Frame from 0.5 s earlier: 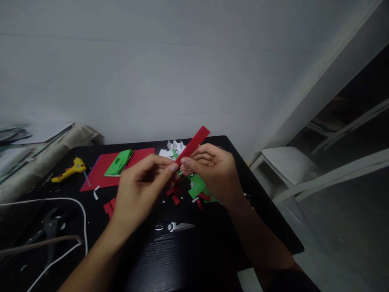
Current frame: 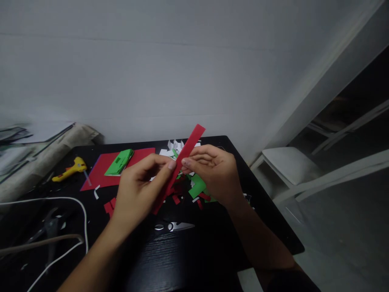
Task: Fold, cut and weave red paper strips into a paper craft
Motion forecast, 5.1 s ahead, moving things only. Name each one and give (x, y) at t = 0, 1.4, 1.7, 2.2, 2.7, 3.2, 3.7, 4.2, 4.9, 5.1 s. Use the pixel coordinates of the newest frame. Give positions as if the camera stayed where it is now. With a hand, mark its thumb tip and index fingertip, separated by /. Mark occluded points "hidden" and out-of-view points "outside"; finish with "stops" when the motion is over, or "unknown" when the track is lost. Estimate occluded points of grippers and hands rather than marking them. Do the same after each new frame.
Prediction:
folded red paper strip: (179, 165) (177, 169) (176, 170) (175, 175) (173, 182) (172, 187) (171, 192) (165, 201) (174, 203) (175, 202)
left hand: (173, 163)/(177, 167) (173, 164)/(173, 167) (174, 166)/(174, 169) (174, 165)/(174, 168) (173, 163)/(173, 167) (173, 163)/(172, 166) (170, 161)/(169, 166) (164, 160)/(163, 163) (170, 159)/(168, 162) (167, 158)/(165, 165)
right hand: (180, 162)/(188, 156) (176, 165)/(182, 164) (178, 159)/(184, 162) (177, 162)/(182, 167) (175, 165)/(182, 171) (173, 170)/(176, 172) (171, 174)/(174, 178) (165, 182)/(169, 186) (168, 186)/(174, 187) (168, 189)/(174, 190)

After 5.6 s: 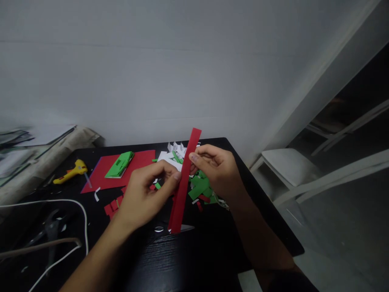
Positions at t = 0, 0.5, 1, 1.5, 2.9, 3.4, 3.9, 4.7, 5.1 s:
folded red paper strip: (184, 179) (183, 176) (182, 166) (184, 165) (200, 142) (208, 138) (189, 147) (193, 146) (194, 147)
left hand: (180, 174)/(179, 182) (178, 174)/(177, 181) (179, 169)/(178, 175) (180, 170)/(179, 177) (182, 174)/(180, 182) (175, 182)/(177, 188) (176, 168)/(176, 172) (179, 169)/(179, 166) (179, 169)/(178, 163)
right hand: (187, 155)/(189, 159) (186, 156)/(188, 157) (178, 165)/(183, 165) (181, 165)/(185, 164) (194, 148)/(195, 151) (203, 142)/(203, 146) (181, 158)/(185, 159) (186, 152)/(190, 155) (188, 155)/(186, 142)

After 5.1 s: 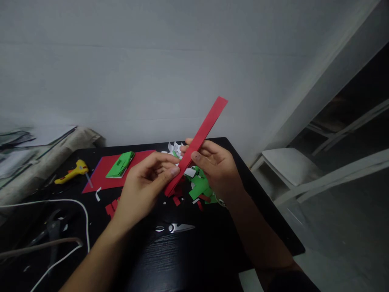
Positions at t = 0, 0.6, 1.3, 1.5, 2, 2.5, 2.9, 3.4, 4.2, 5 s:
folded red paper strip: (195, 146) (190, 146) (194, 161) (195, 164) (199, 154) (192, 146) (193, 146) (194, 153) stops
left hand: (180, 168)/(179, 163) (183, 169)/(178, 163) (184, 177)/(190, 174) (177, 181)/(194, 176) (184, 173)/(179, 161) (176, 164)/(178, 155) (176, 165)/(180, 156) (175, 166)/(181, 154) (185, 176)/(179, 153) (178, 170)/(181, 166)
right hand: (189, 154)/(187, 141) (183, 158)/(191, 148) (194, 147)/(201, 145) (196, 144)/(202, 145) (200, 142)/(204, 141) (186, 155)/(192, 150) (189, 153)/(195, 151) (200, 144)/(197, 143) (183, 173)/(181, 160) (187, 158)/(200, 140)

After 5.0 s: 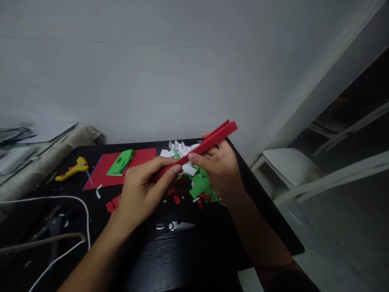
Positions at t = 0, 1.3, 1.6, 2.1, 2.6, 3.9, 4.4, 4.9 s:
folded red paper strip: (194, 153) (187, 154) (190, 154) (188, 154) (192, 159) (204, 154) (190, 163) (180, 163)
left hand: (178, 169)/(181, 165) (167, 166)/(173, 162) (168, 163)/(170, 157) (175, 164)/(176, 157) (179, 170)/(177, 172) (177, 172)/(177, 175) (186, 173)/(185, 166) (180, 168)/(175, 162)
right hand: (188, 157)/(202, 139) (189, 151)/(195, 144) (187, 155)/(196, 146) (181, 157)/(183, 158) (187, 153)/(190, 152) (226, 128)/(225, 136) (196, 148)/(197, 148) (180, 171)/(185, 162)

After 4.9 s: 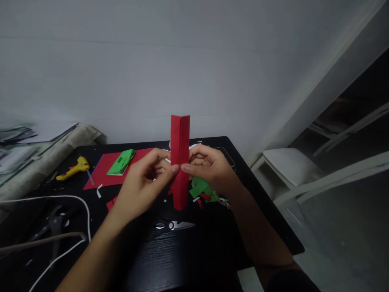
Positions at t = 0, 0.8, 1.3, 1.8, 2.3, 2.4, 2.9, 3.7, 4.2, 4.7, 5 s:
folded red paper strip: (180, 162) (175, 156) (169, 159) (169, 158) (169, 159) (169, 158) (174, 157) (183, 168) (189, 182) (181, 181) (181, 163)
left hand: (180, 167)/(175, 162) (172, 160)/(169, 155) (162, 153)/(160, 155) (160, 151)/(156, 156) (153, 146)/(156, 153) (152, 146)/(153, 152) (155, 146)/(157, 150) (170, 160)/(172, 163) (179, 167)/(181, 164) (171, 160)/(172, 158) (175, 163)/(175, 160)
right hand: (180, 170)/(185, 162) (179, 171)/(179, 162) (176, 169)/(179, 162) (181, 162)/(184, 157) (180, 163)/(184, 159) (181, 162)/(185, 159) (185, 159)/(189, 156) (184, 171)/(185, 158) (182, 162)/(185, 163) (184, 162)/(180, 155) (182, 161)/(185, 158)

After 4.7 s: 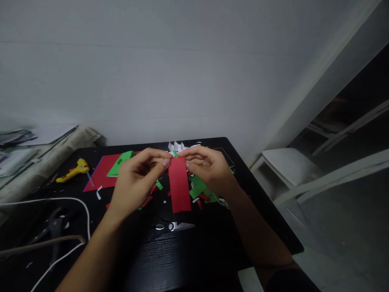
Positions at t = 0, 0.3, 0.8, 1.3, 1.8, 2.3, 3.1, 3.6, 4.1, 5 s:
folded red paper strip: (179, 182) (179, 164) (176, 159) (175, 154) (176, 151) (174, 148) (173, 156) (169, 161) (168, 162) (171, 159)
left hand: (169, 161)/(171, 159) (173, 164)/(174, 162) (170, 165)/(170, 158) (172, 166)/(170, 155) (172, 167)/(171, 156) (171, 168)/(174, 161) (152, 153)/(149, 150) (158, 152)/(156, 161) (149, 149)/(161, 159) (152, 152)/(152, 157)
right hand: (182, 163)/(178, 156) (180, 162)/(183, 159) (179, 164)/(179, 157) (179, 164)/(177, 159) (179, 166)/(177, 157) (179, 164)/(174, 161) (183, 158)/(185, 153) (179, 160)/(187, 155) (182, 159)/(188, 155) (186, 155)/(192, 153)

